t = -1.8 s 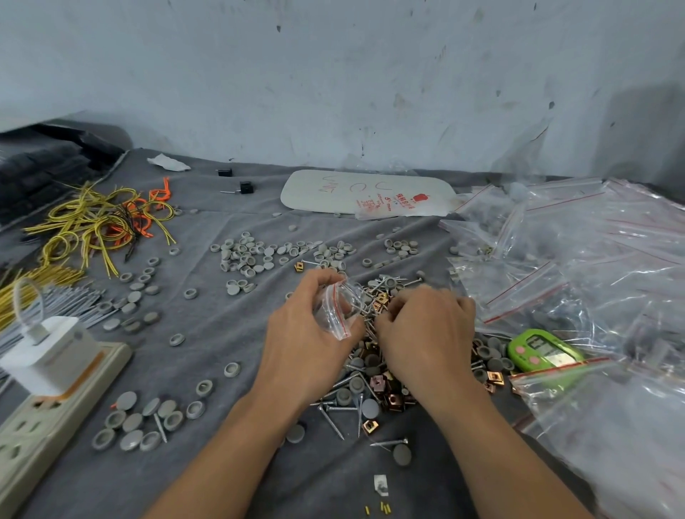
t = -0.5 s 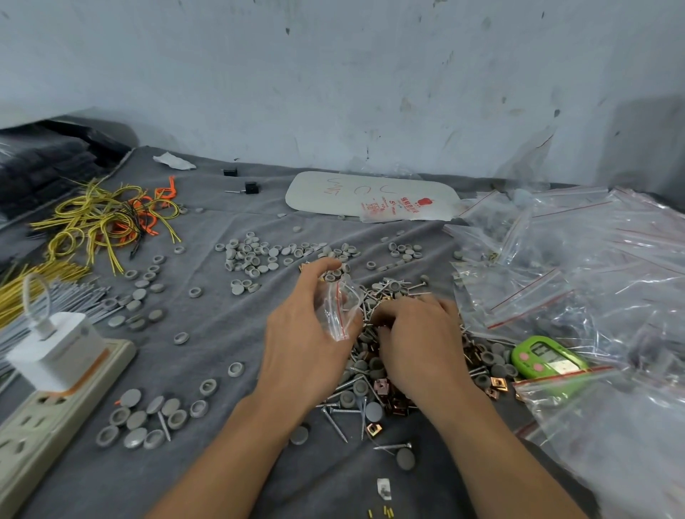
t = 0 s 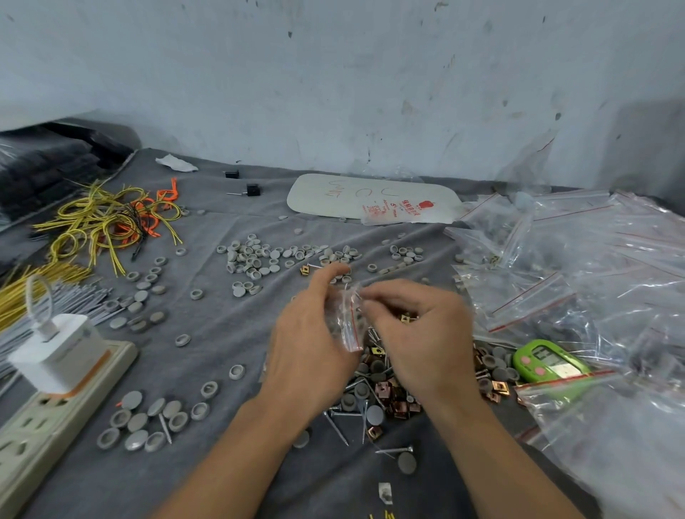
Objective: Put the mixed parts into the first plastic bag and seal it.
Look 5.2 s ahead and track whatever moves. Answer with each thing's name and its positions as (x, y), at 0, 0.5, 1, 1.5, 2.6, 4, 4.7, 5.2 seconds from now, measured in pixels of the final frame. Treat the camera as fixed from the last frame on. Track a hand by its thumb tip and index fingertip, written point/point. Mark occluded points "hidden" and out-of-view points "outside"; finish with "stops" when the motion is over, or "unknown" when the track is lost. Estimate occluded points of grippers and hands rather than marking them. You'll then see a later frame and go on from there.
small clear zip bag with red stripe: (347, 318) (333, 307) (334, 308) (342, 310) (322, 297) (354, 268) (366, 263) (352, 266)
left hand: (365, 326)/(354, 270) (349, 313)/(330, 260) (349, 314)/(330, 260) (354, 319)/(339, 261) (341, 306)/(320, 260) (346, 333)/(357, 314) (345, 314)/(352, 309) (337, 329)/(344, 318)
right hand: (361, 303)/(352, 290) (379, 299)/(375, 278) (374, 336)/(361, 323) (397, 295)/(379, 274) (373, 325)/(368, 325) (363, 320)/(354, 297) (364, 308)/(359, 305) (369, 305)/(355, 305)

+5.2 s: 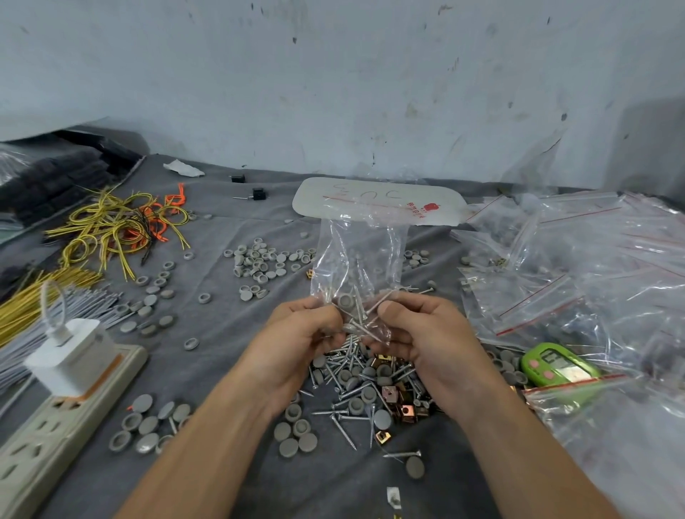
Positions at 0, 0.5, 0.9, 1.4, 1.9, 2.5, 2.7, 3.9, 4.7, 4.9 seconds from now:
small clear zip bag with red stripe: (359, 270) (365, 271) (362, 265) (362, 268) (363, 258) (351, 272) (345, 270) (379, 273) (380, 278) (378, 280)
left hand: (344, 333)/(351, 322) (354, 316)/(366, 307) (345, 315)/(359, 298) (354, 326)/(360, 294) (367, 319)/(368, 302) (356, 312)/(364, 299) (363, 320)/(355, 298) (337, 308)/(363, 288) (358, 310)/(367, 301) (361, 322)/(365, 300)
right hand: (376, 309)/(362, 308) (369, 314)/(364, 313) (369, 318)/(363, 307) (374, 313)/(376, 305) (367, 324)/(365, 312) (372, 306)/(359, 306) (373, 311)/(352, 306) (369, 315)/(364, 312) stops

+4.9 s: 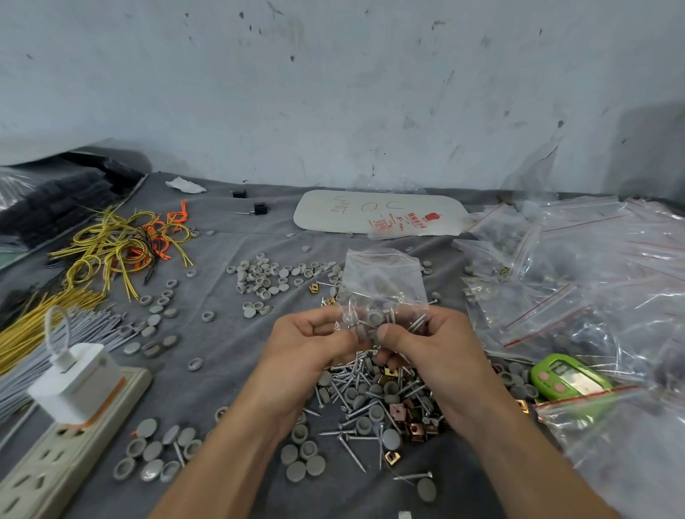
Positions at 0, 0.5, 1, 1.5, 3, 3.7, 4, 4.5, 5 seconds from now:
small clear zip bag with red stripe: (382, 295) (370, 306) (348, 304) (319, 303) (366, 351) (366, 352) (362, 354) (362, 362) (354, 341)
left hand: (367, 338)/(370, 316) (371, 351)/(373, 316) (345, 301)/(358, 302) (317, 316)/(309, 306) (397, 382)/(365, 309) (392, 386)/(370, 311) (377, 375)/(371, 316) (371, 381)/(378, 326) (378, 367)/(366, 321)
right hand: (374, 333)/(367, 325) (371, 339)/(357, 335) (368, 354)/(356, 351) (370, 302)/(359, 332) (482, 395)/(463, 388) (398, 351)/(396, 375) (369, 354)/(361, 357) (362, 352)/(355, 361) (468, 394)/(462, 398)

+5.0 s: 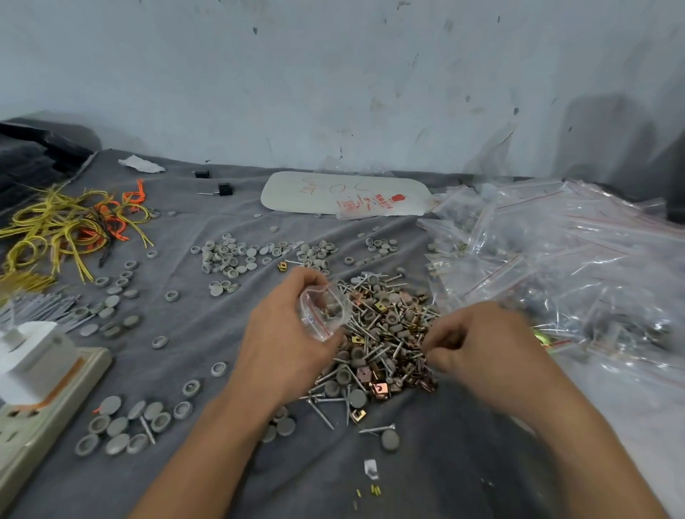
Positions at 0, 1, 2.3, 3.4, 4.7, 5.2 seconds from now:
small clear zip bag with red stripe: (321, 311) (365, 356) (367, 356) (361, 348) (340, 332) (346, 334)
left hand: (345, 336)/(333, 292) (373, 370)/(372, 330) (372, 366)/(371, 328) (373, 357)/(366, 320) (355, 345)/(349, 318) (358, 342)/(352, 318)
right hand: (427, 355)/(421, 358) (435, 342)/(428, 349) (409, 365)/(408, 361) (411, 352)/(417, 364) (419, 326)/(408, 339) (395, 351)/(386, 349)

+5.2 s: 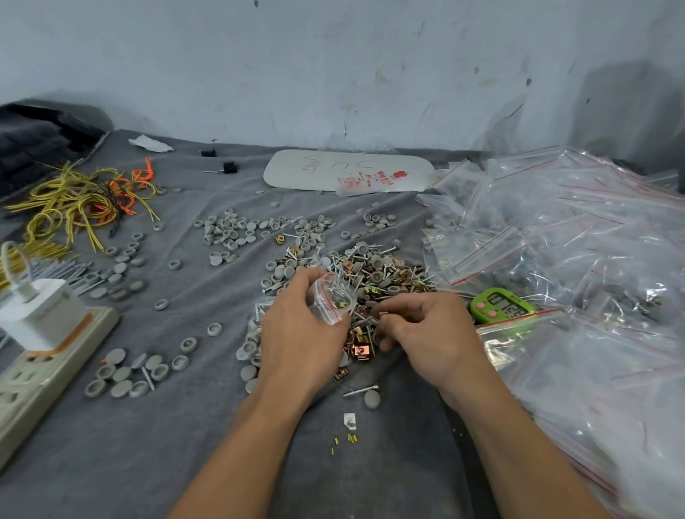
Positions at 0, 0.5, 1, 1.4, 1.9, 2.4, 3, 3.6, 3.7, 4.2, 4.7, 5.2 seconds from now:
small clear zip bag with red stripe: (331, 297) (332, 297) (326, 294) (327, 294) (307, 285) (322, 294) (335, 312) (337, 304) (339, 304) (340, 306) (340, 305) (346, 318)
left hand: (343, 305)/(336, 282) (342, 304)/(337, 283) (337, 308)/(332, 281) (340, 302)/(333, 281) (323, 294)/(316, 274) (333, 302)/(329, 282) (360, 321)/(352, 287) (354, 318)/(349, 278) (357, 319)/(351, 280) (354, 321)/(351, 283) (355, 322)/(350, 283) (359, 328)/(363, 288)
right hand: (379, 316)/(369, 312) (386, 319)/(377, 300) (371, 333)/(362, 327) (367, 355)/(360, 337) (325, 398)/(332, 374) (372, 317)/(369, 315) (349, 297)/(333, 291) (458, 337)/(445, 327) (450, 334)/(448, 334) (434, 329)/(427, 325) (408, 359)/(412, 360) (346, 322)/(343, 309)

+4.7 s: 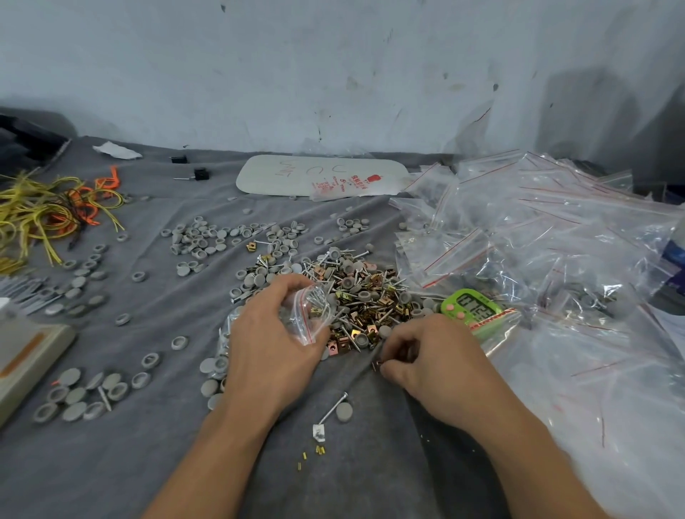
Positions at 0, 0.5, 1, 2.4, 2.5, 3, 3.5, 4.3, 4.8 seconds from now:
small clear zip bag with red stripe: (308, 314) (314, 326) (309, 317) (289, 299) (283, 296) (283, 294) (296, 306) (290, 302) (289, 302)
left hand: (324, 329)/(317, 291) (328, 335)/(331, 295) (332, 323)/(320, 289) (315, 303)/(302, 282) (303, 304)/(296, 280) (302, 304)/(295, 278) (315, 305)/(306, 286) (309, 297)/(298, 291) (307, 299)/(296, 290)
right hand: (379, 365)/(382, 366) (313, 330)/(310, 318) (386, 339)/(380, 325) (363, 256)/(347, 255) (354, 248)/(336, 250) (325, 264)/(315, 265) (305, 299)/(305, 282) (318, 259)/(313, 264) (327, 269)/(324, 275)

